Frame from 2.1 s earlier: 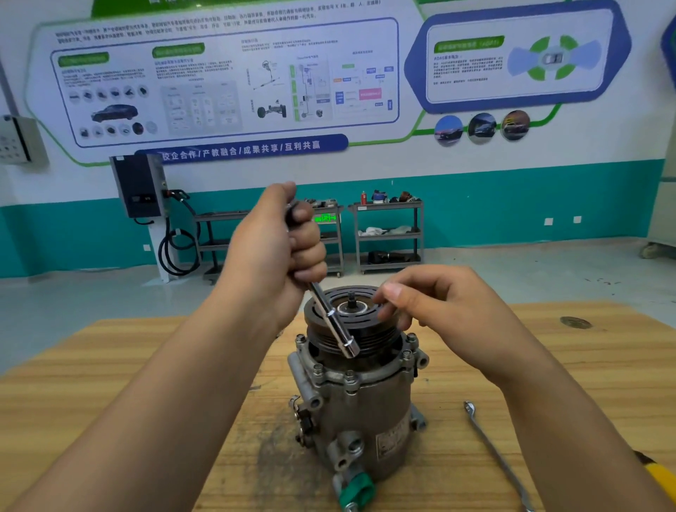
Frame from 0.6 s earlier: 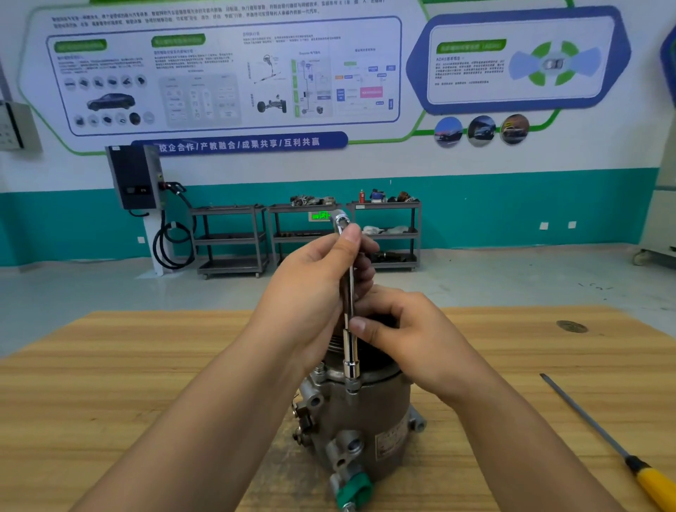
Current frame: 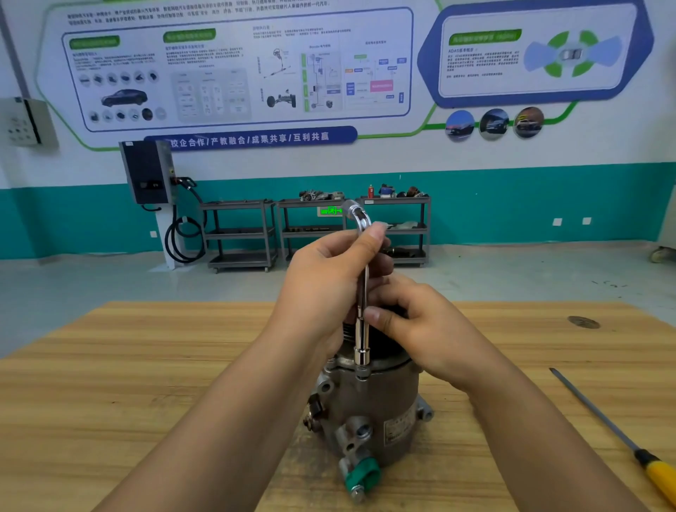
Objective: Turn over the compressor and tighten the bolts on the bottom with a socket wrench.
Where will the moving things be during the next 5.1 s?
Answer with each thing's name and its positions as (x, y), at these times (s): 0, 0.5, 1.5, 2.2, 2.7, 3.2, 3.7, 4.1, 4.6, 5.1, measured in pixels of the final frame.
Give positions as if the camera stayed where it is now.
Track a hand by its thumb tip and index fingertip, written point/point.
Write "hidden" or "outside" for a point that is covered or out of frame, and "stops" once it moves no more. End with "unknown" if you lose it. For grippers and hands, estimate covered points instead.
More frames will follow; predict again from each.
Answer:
chrome L-shaped socket wrench: (363, 285) (363, 291) (361, 315) (306, 266) (305, 268) (324, 252) (340, 283) (338, 283) (339, 305) (334, 279)
grey metal compressor with pulley: (368, 384) (368, 385) (365, 388) (361, 372) stops
left hand: (385, 224)/(394, 240) (365, 238)/(382, 234) (377, 191)/(367, 228) (315, 196)/(341, 221) (314, 194)/(338, 221) (334, 157)/(362, 195) (353, 190)/(380, 221) (352, 190)/(381, 221) (347, 201)/(372, 214) (335, 218)/(354, 224)
right hand: (356, 310)/(350, 314) (345, 314)/(346, 316) (337, 315)/(349, 308) (362, 291)/(354, 297) (361, 293)/(351, 298) (358, 296)/(345, 297) (340, 306)/(325, 292) (332, 311)/(323, 300) (332, 306)/(321, 291) (334, 304)/(323, 285)

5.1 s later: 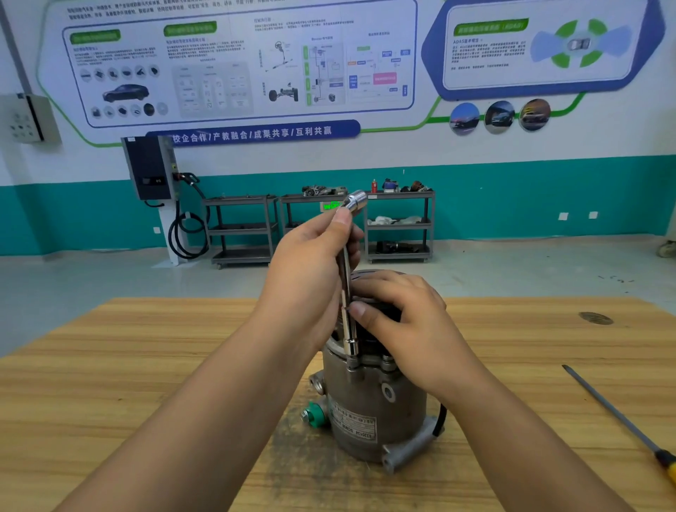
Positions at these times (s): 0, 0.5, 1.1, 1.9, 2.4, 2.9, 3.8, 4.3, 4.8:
chrome L-shaped socket wrench: (345, 274) (349, 285) (352, 355) (313, 272) (320, 272) (330, 306) (314, 280) (302, 243) (351, 282)
grey metal compressor with pulley: (373, 373) (372, 372) (373, 375) (365, 366) (367, 366) (366, 365) (357, 361) (359, 354) (362, 356)
left hand: (345, 210)/(366, 217) (375, 234)/(371, 240) (364, 187)/(382, 210) (326, 183)/(347, 217) (312, 166)/(352, 200) (327, 191)/(356, 216) (329, 184)/(344, 227) (298, 145)/(309, 186) (339, 187)/(369, 219)
right hand: (345, 300)/(332, 280) (341, 302)/(335, 301) (339, 308)/(344, 308) (357, 302)/(341, 295) (357, 303)/(340, 294) (351, 298)/(334, 292) (349, 291)/(332, 286) (373, 274)/(358, 275) (370, 281)/(358, 279)

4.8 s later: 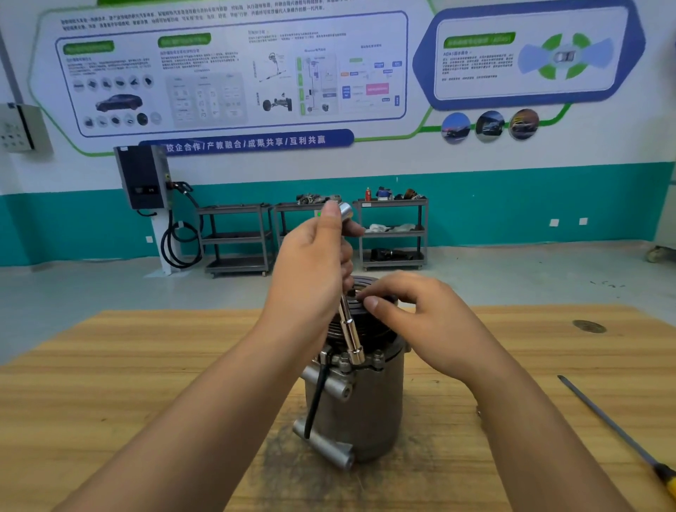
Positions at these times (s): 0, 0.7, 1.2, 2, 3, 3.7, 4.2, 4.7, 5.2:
chrome L-shaped socket wrench: (342, 298) (336, 309) (348, 351) (336, 301) (308, 283) (302, 266) (313, 300) (321, 340) (324, 331)
grey metal compressor with pulley: (355, 374) (354, 376) (355, 380) (353, 374) (355, 369) (363, 373) (365, 374) stops
left hand: (330, 202)/(361, 234) (328, 202)/(358, 229) (367, 206)/(380, 252) (343, 205)/(366, 234) (325, 213)/(296, 241) (296, 189)/(279, 222) (297, 185)/(310, 214) (333, 186)/(346, 229) (350, 197)/(335, 233)
right hand: (363, 296)/(351, 294) (356, 299)/(342, 294) (358, 316)/(340, 318) (339, 308)/(329, 305) (350, 303)/(336, 302) (361, 298)/(344, 298) (362, 295)/(348, 295) (358, 300)/(346, 297) (344, 323)/(361, 275)

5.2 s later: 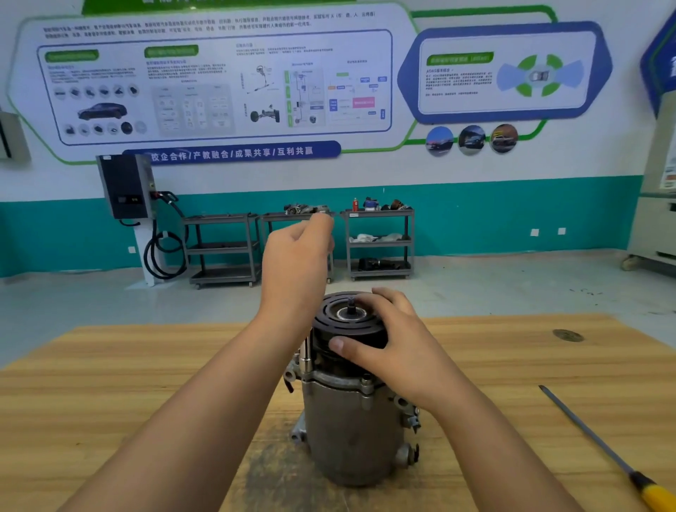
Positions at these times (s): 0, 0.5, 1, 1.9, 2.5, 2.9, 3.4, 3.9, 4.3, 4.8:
chrome L-shaped socket wrench: (306, 348) (301, 306) (290, 298) (320, 332) (337, 378) (332, 323) (299, 313) (280, 299) (281, 300) (275, 296)
grey metal compressor with pulley: (353, 389) (350, 390) (354, 396) (357, 399) (364, 401) (359, 399) (355, 402) (341, 405) stops
left hand: (332, 215)/(317, 250) (330, 235)/(300, 257) (304, 244)/(270, 252) (332, 225)/(300, 256) (367, 220)/(343, 262) (361, 245)/(328, 275) (309, 242)/(269, 256) (277, 227)/(262, 252) (280, 225)/(268, 249) (271, 216)/(248, 247)
right hand: (328, 339)/(346, 290) (343, 343)/(349, 304) (360, 345)/(360, 310) (373, 332)/(366, 301) (375, 333)/(365, 301) (375, 333)/(365, 301) (374, 326)/(381, 320) (374, 325)/(350, 304) (370, 327)/(354, 306) (369, 326)/(355, 306)

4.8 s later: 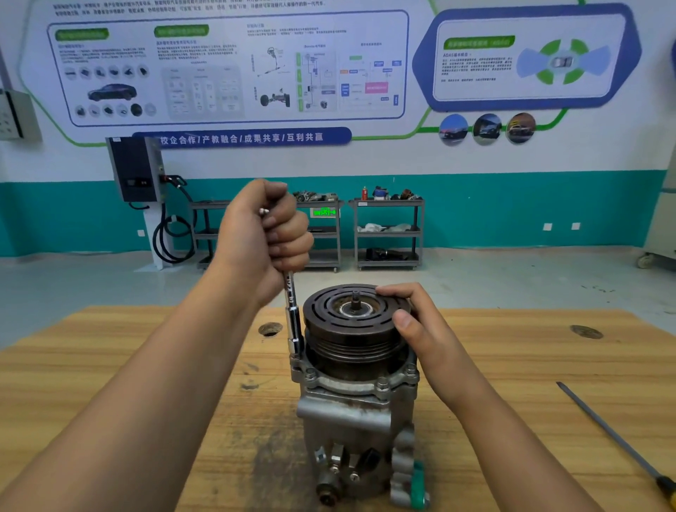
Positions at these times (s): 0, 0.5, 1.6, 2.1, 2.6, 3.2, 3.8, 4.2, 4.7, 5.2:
chrome L-shaped socket wrench: (289, 279) (279, 284) (257, 249) (293, 347) (298, 356) (287, 291) (269, 244) (299, 366) (291, 231) (317, 335)
left hand: (287, 194)/(263, 225) (264, 197)/(250, 236) (234, 167)/(216, 202) (276, 203)/(267, 229) (301, 207)/(292, 237) (307, 212)/(260, 234) (267, 151)/(234, 188) (289, 205)/(253, 241) (324, 205)/(314, 248) (329, 204)/(308, 245)
right hand: (388, 313)/(373, 293) (392, 313)/(372, 293) (390, 310)/(369, 291) (391, 310)/(369, 290) (391, 309)/(369, 289) (385, 322)/(378, 297) (373, 324)/(376, 293) stops

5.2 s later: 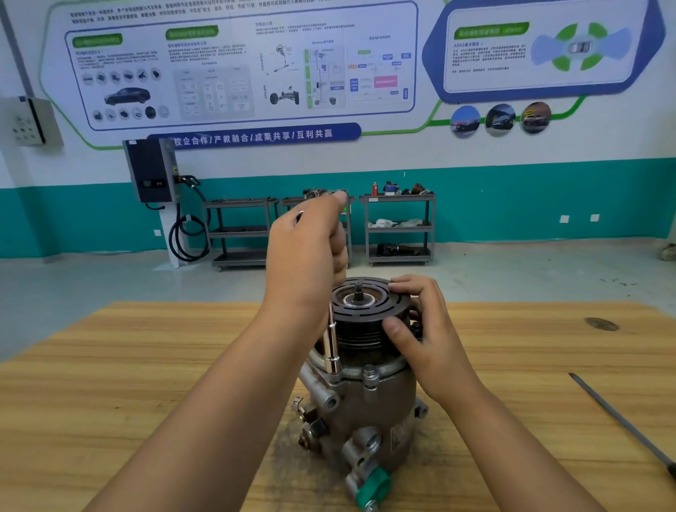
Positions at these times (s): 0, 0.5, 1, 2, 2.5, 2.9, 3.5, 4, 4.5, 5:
chrome L-shaped socket wrench: (331, 322) (326, 296) (286, 276) (284, 277) (267, 254) (372, 276) (402, 278) (396, 279) (394, 281) (389, 280)
grey metal compressor with pulley: (359, 386) (361, 383) (347, 378) (347, 379) (347, 381) (342, 391) (340, 378) stops
left hand: (340, 200)/(322, 239) (341, 223)/(302, 231) (301, 209)/(273, 220) (286, 200)/(261, 230) (252, 162)/(231, 202) (378, 171)/(379, 215) (340, 393)/(288, 301) (342, 397)/(289, 316) stops
right hand: (380, 316)/(387, 286) (379, 314)/(388, 290) (372, 308)/(379, 295) (390, 315)/(385, 284) (393, 317)/(392, 276) (353, 308)/(351, 326) (393, 282)/(383, 272) (396, 278)/(373, 274) (392, 277)/(377, 276) (376, 283)/(368, 281)

